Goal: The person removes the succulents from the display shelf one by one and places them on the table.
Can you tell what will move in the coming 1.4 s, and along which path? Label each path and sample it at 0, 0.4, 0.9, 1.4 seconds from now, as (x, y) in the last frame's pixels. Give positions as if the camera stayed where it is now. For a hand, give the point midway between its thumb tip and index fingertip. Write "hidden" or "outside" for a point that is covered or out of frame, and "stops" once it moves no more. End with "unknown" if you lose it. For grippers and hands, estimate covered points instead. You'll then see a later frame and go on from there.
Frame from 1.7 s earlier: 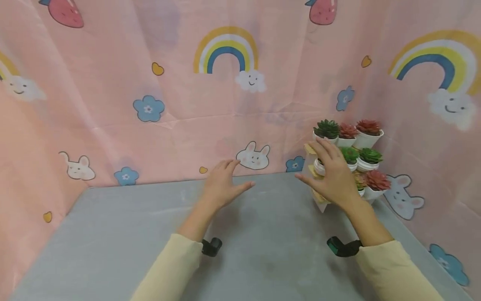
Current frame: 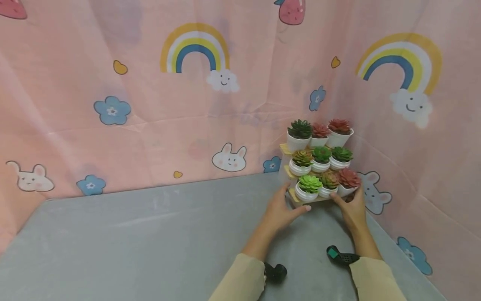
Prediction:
right hand: (346, 184) (345, 185) (337, 189) (334, 191)

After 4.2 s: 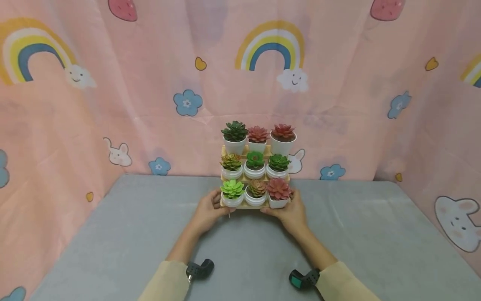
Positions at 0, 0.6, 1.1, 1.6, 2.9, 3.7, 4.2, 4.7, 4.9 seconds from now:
lime green succulent in round white pot: (233, 193) (233, 193) (233, 193) (233, 193) (232, 193) (200, 173) (210, 171) (208, 175) (209, 175)
left hand: (238, 198) (237, 197) (236, 197) (237, 196) (241, 193) (210, 172) (219, 170) (218, 174) (219, 174)

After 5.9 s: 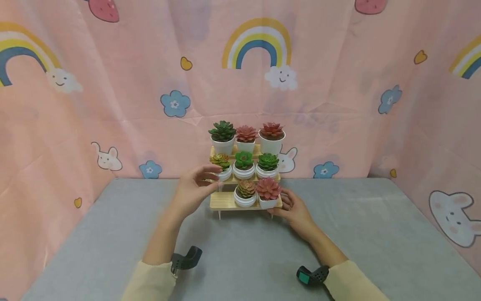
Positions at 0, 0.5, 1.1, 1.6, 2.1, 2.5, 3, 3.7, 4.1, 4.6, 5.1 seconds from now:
brownish succulent in round white pot: (245, 194) (245, 194) (245, 194) (246, 195) (245, 194) (238, 188) (210, 170) (178, 168) (177, 176) (176, 183) (176, 182)
left hand: (229, 176) (247, 191) (253, 194) (257, 194) (255, 196) (247, 190) (220, 173) (189, 169) (188, 176) (187, 183) (186, 181)

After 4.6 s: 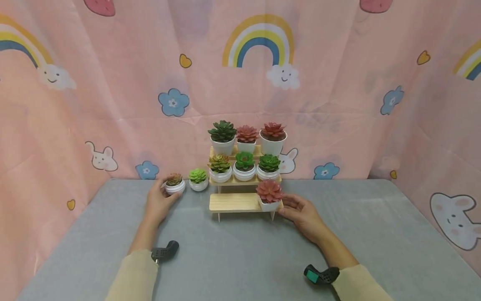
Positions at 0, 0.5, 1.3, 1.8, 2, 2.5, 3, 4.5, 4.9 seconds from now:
pink succulent in square white pot: (269, 195) (269, 195) (269, 195) (269, 195) (269, 195) (269, 195) (269, 195) (268, 200) (259, 189)
left hand: (185, 184) (184, 182) (189, 177) (217, 163) (238, 168) (277, 182) (282, 192) (277, 200) (267, 189)

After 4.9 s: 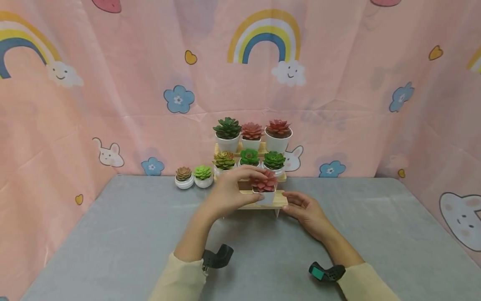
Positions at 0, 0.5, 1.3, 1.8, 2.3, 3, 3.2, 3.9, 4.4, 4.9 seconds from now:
pink succulent in square white pot: (264, 186) (220, 159) (180, 159) (162, 166) (164, 178) stops
left hand: (272, 187) (227, 162) (189, 160) (172, 165) (173, 174) (172, 178) (174, 180) (174, 173) (199, 155) (235, 161)

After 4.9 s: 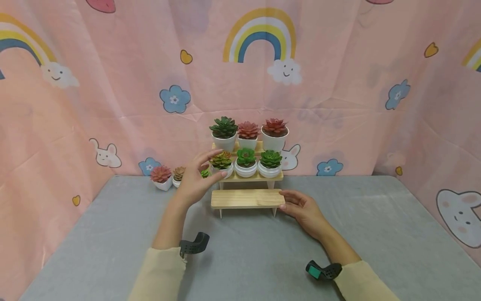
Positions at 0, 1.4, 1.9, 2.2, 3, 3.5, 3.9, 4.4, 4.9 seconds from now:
yellow-green succulent in round white pot: (222, 165) (223, 164) (222, 165) (221, 167) (202, 166) (194, 173) (198, 183) (199, 189) (200, 192)
left hand: (231, 161) (235, 159) (234, 160) (233, 162) (214, 163) (205, 170) (210, 181) (211, 187) (212, 190)

